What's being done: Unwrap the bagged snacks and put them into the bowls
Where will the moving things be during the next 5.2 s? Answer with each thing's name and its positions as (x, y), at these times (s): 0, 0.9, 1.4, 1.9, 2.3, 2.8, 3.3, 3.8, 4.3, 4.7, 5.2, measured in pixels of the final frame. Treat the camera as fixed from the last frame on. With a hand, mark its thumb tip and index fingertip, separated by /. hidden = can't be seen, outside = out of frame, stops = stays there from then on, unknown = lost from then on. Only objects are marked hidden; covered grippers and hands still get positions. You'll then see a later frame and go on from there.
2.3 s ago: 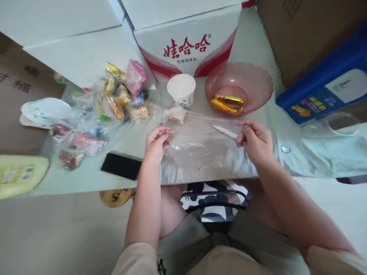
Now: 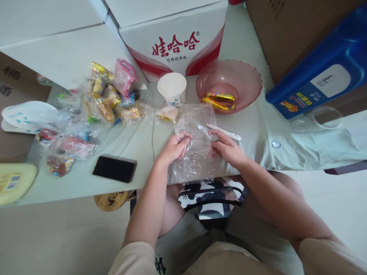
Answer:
clear plastic wrap: (196, 144) (200, 157) (202, 150) (198, 146) (200, 150) (200, 145) (199, 145) (198, 140) (204, 142) (198, 146) (150, 127)
left hand: (193, 139)/(192, 140) (182, 128)/(186, 143) (192, 140)/(187, 136) (190, 137)/(184, 134) (193, 141)/(191, 137) (185, 136)/(179, 132) (176, 125)/(178, 137) (181, 133)/(176, 130) (206, 138)/(206, 136) (198, 134)/(196, 138) (145, 124)/(143, 129)
right hand: (211, 146)/(205, 136) (218, 131)/(216, 139) (211, 136)/(218, 124) (210, 134)/(209, 134) (207, 137)/(206, 142) (218, 136)/(219, 135) (213, 138)/(220, 138) (211, 139)/(217, 141) (204, 143)/(211, 144) (201, 143)/(206, 136) (197, 144)/(199, 146)

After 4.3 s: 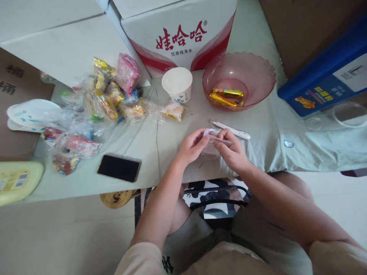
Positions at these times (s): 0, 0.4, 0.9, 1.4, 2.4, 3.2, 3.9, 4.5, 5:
clear plastic wrap: (212, 141) (205, 145) (155, 125) hidden hidden hidden hidden hidden hidden
clear plastic wrap: (173, 111) (173, 111) (173, 111) (173, 111) (211, 124) (200, 121) (201, 126) (201, 130) (203, 132)
yellow snack packet: (174, 112) (174, 112) (174, 112) (174, 112) (211, 127) (198, 126) (208, 132) (206, 138) (207, 139)
white utility knife: (231, 130) (231, 130) (231, 130) (231, 130) (234, 125) (225, 131) (237, 125) stops
left hand: (214, 137)/(214, 134) (207, 133)/(203, 137) (150, 122)/(147, 127) unknown
right hand: (212, 143)/(219, 143) (209, 142)/(213, 134) (205, 144)/(206, 145) (202, 143)/(202, 144) (239, 128)/(234, 129) (231, 136)/(224, 130) (225, 144)/(219, 138) (224, 145)/(221, 147) (227, 143)/(220, 142)

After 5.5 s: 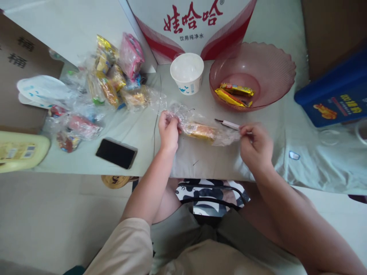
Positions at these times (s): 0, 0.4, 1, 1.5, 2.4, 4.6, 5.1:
clear plastic wrap: (202, 130) (201, 131) (203, 129) (203, 123) (206, 124) (181, 128) (179, 137)
yellow snack packet: (200, 131) (200, 130) (204, 131) (206, 129) (209, 130) hidden (249, 92)
left hand: (179, 112)/(174, 118) (184, 112)/(177, 115) (196, 124)/(187, 131) (193, 124)/(189, 131) (195, 127)/(191, 130) (149, 122)/(147, 126) (146, 124)/(144, 128)
right hand: (244, 139)/(238, 138) (218, 145)/(219, 133) (218, 147)/(213, 149) (217, 144)/(215, 142) (226, 139)/(215, 142) unknown

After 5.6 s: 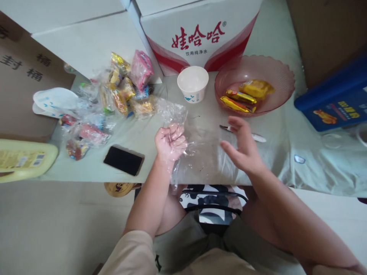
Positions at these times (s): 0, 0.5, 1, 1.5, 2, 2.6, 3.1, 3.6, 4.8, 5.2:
clear plastic wrap: (186, 137) (190, 140) (205, 143) (210, 145) (224, 175) (209, 157) (203, 140) (201, 152) (204, 158) (203, 159)
left hand: (171, 126)/(167, 137) (161, 121)/(164, 135) (189, 132)/(176, 115) (185, 138)/(182, 136) (193, 134)/(188, 142) (187, 135)/(209, 132) (200, 140)/(197, 136) (197, 132)/(198, 140) (202, 139)/(200, 138) (203, 139)/(201, 139)
right hand: (222, 142)/(229, 119) (221, 133)/(223, 117) (234, 134)/(229, 124) (240, 133)/(241, 133) (263, 130)/(249, 141) (212, 143)/(214, 151) (221, 144)/(220, 141) (219, 141)/(215, 143) (213, 146)/(212, 147) (212, 148)/(210, 149)

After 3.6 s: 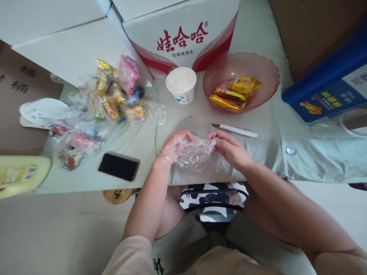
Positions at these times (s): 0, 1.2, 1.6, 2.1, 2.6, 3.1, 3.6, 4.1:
clear plastic wrap: (194, 152) (197, 158) stops
left hand: (187, 133)/(189, 141) (194, 139)/(192, 139) stops
right hand: (210, 140)/(207, 142) (205, 145)/(205, 146) (204, 147)/(203, 148) (203, 149)/(202, 150) (204, 149)/(202, 147) (206, 146)/(206, 144) (205, 146)/(205, 140) (205, 147)/(205, 141)

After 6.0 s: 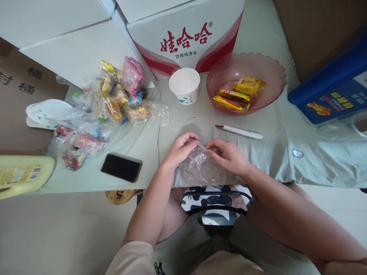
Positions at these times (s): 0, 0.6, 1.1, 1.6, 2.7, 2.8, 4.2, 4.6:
clear plastic wrap: (200, 163) (199, 164) (199, 164) (200, 166) (199, 153) (199, 153) (212, 147) (213, 141)
left hand: (198, 142)/(198, 141) (199, 143)/(199, 141) (199, 143)/(199, 142) (200, 143)/(201, 143) (195, 140)/(188, 133) (194, 141)/(188, 131) (206, 145)/(205, 126) (198, 132)/(196, 128)
right hand: (208, 152)/(207, 153) (208, 153)/(206, 154) (207, 154)/(206, 155) (207, 156)/(205, 156) (208, 148)/(208, 139) (208, 148)/(210, 149) (214, 150)/(215, 150) (216, 138)/(220, 143)

